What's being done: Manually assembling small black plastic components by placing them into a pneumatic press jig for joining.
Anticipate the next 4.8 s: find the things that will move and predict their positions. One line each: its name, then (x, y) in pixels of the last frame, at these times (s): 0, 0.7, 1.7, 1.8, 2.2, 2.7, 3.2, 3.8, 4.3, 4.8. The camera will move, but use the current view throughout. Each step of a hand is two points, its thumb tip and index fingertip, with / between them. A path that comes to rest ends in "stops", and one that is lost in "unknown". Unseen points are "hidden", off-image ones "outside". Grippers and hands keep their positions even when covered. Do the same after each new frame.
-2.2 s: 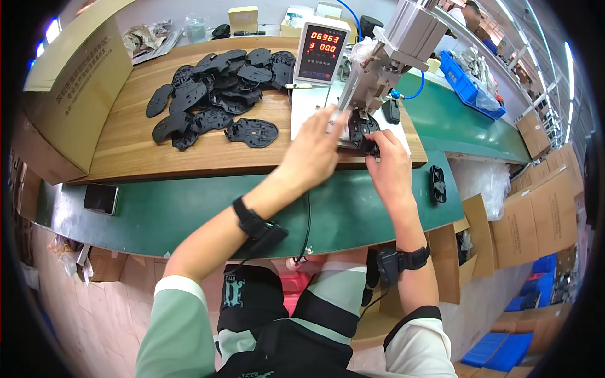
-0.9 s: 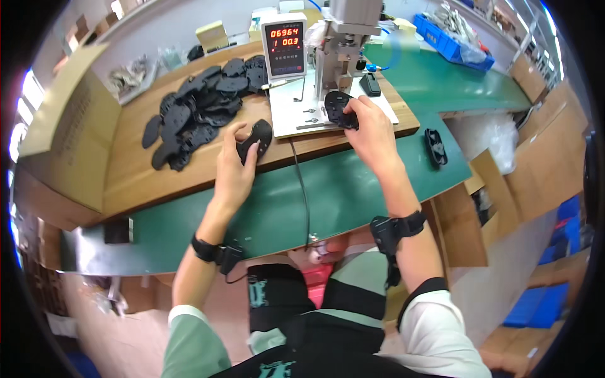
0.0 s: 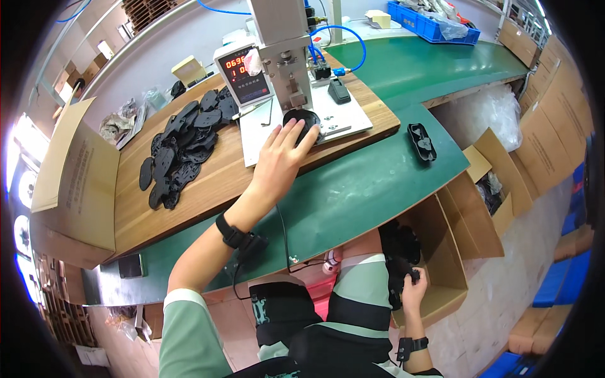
black oval plastic plate: (302, 127) (316, 127) (306, 128) (303, 129) (306, 130) (307, 128) (306, 129) (376, 218) (407, 276) hidden
black oval plastic plate: (185, 175) (185, 175) (185, 175) (185, 175) (187, 175) (237, 176) (241, 180) (284, 145) (306, 126) (316, 124)
left hand: (291, 149)/(314, 126) (308, 148)/(325, 123) (314, 152)/(311, 114) (310, 159)/(306, 118) (207, 182)/(191, 170) (243, 197)/(241, 175) (245, 193)/(237, 175) (276, 172)/(291, 150) (306, 146)/(320, 126) (316, 149)/(330, 128)
right hand: (407, 275)/(410, 271) (391, 289)/(392, 286) (323, 149)/(317, 127) (321, 147)/(312, 128) (322, 149)/(312, 134) (327, 147)/(314, 132) (325, 146)/(312, 131) (388, 227)/(385, 216) (406, 286)/(408, 281) (391, 286)/(391, 283)

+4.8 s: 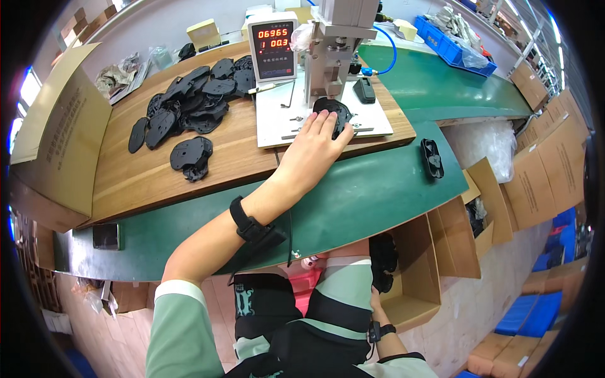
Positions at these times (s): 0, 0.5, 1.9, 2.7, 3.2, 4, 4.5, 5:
black oval plastic plate: (333, 117) (325, 120) (323, 123) (342, 130) (391, 275) hidden hidden hidden
black oval plastic plate: (191, 152) (191, 152) (180, 154) (252, 140) (324, 116) (331, 119) (323, 120) (329, 121)
left hand: (326, 142)/(345, 124) (321, 144)/(337, 122) (190, 154)/(173, 139) (246, 164)/(265, 142) (320, 138)/(336, 124) (325, 141)/(341, 122) (320, 146)/(328, 115) (321, 141)/(340, 102)
right hand: (363, 287)/(363, 284) (374, 245)/(371, 239) (345, 143)/(338, 124) (358, 142)/(356, 126) (394, 284)/(396, 277) (366, 281)/(370, 274) (348, 189)/(354, 155) (338, 140)/(335, 117)

